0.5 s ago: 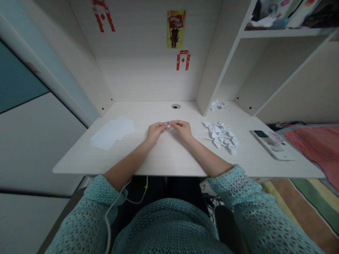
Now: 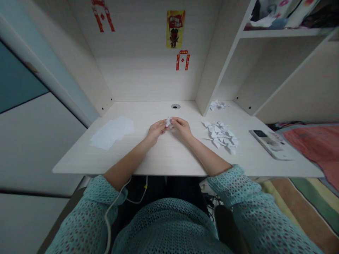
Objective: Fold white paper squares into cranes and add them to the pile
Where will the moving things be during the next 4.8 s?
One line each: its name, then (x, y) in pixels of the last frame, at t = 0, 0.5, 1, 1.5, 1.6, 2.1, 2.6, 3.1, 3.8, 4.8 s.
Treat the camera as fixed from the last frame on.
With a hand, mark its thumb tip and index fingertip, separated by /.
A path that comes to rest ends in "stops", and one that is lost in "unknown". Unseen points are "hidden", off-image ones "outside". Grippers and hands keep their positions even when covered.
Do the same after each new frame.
left hand: (168, 124)/(168, 122) (170, 124)/(170, 125) stops

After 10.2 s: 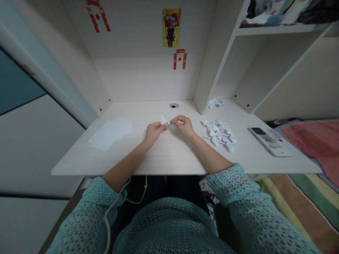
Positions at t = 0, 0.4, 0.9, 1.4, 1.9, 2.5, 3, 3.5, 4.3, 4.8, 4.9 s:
left hand: (168, 124)/(166, 129) (168, 124)/(166, 128) (166, 123)/(166, 125) (161, 120)/(162, 119) (160, 121)/(161, 121) (161, 121)/(161, 121) (163, 122)/(164, 122) (163, 122)/(162, 123) stops
right hand: (171, 121)/(172, 123) (172, 118)/(170, 122) (170, 120)/(170, 123) (166, 125)/(167, 127) (164, 128)/(166, 129) (166, 125)/(166, 126) (166, 125)/(166, 125) (165, 125)/(166, 126) (165, 126)/(166, 127) (166, 124)/(167, 125) (167, 123)/(168, 126)

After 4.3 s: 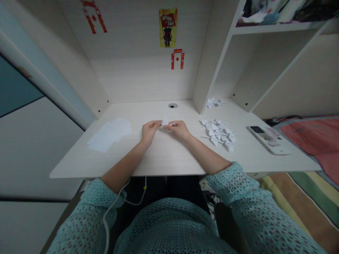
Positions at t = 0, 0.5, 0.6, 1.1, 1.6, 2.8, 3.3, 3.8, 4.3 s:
left hand: (161, 122)/(161, 122) (160, 121)/(160, 122) (160, 121)/(160, 122) (159, 121)/(160, 121) (150, 117)/(152, 118) (166, 125)/(165, 127) (165, 125)/(164, 128) (167, 127)/(165, 125) (162, 123)/(163, 124)
right hand: (164, 126)/(164, 128) (165, 124)/(166, 126) (165, 124)/(167, 126) (165, 124)/(166, 125) (166, 124)/(167, 125) (172, 117)/(170, 121) (171, 119)/(169, 121) (168, 126)/(168, 126) (167, 123)/(168, 125)

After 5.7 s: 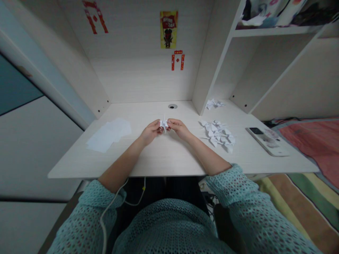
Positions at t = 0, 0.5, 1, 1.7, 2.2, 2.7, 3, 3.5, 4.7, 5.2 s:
left hand: (161, 123)/(162, 127) (161, 122)/(159, 127) (160, 122)/(159, 126) (163, 122)/(167, 126) (168, 128)/(163, 118) (166, 127)/(165, 124) (167, 128)/(166, 125) (167, 127)/(166, 124) (162, 125)/(162, 123) (162, 126)/(162, 123)
right hand: (167, 123)/(168, 129) (169, 123)/(169, 128) (169, 122)/(170, 127) (172, 122)/(168, 115) (171, 122)/(166, 119) (169, 123)/(164, 121) (171, 124)/(165, 123) (173, 126)/(170, 131) (163, 125)/(164, 129) (162, 126)/(163, 132)

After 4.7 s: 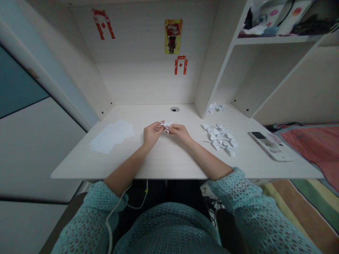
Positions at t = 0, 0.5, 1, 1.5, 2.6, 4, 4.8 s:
white paper crane: (167, 126) (167, 126) (167, 126) (165, 126) (167, 126) (210, 129) (221, 136)
left hand: (165, 128)/(165, 126) (165, 129)/(165, 125) (164, 129)/(166, 126) (162, 128)/(164, 124) (160, 122)/(161, 122) (162, 123)/(164, 124) (163, 124)/(165, 126)
right hand: (166, 128)/(167, 132) (165, 129)/(166, 135) (165, 130)/(166, 133) (166, 130)/(166, 133) (173, 124)/(172, 125) (219, 127)/(219, 128) (231, 134)/(230, 133)

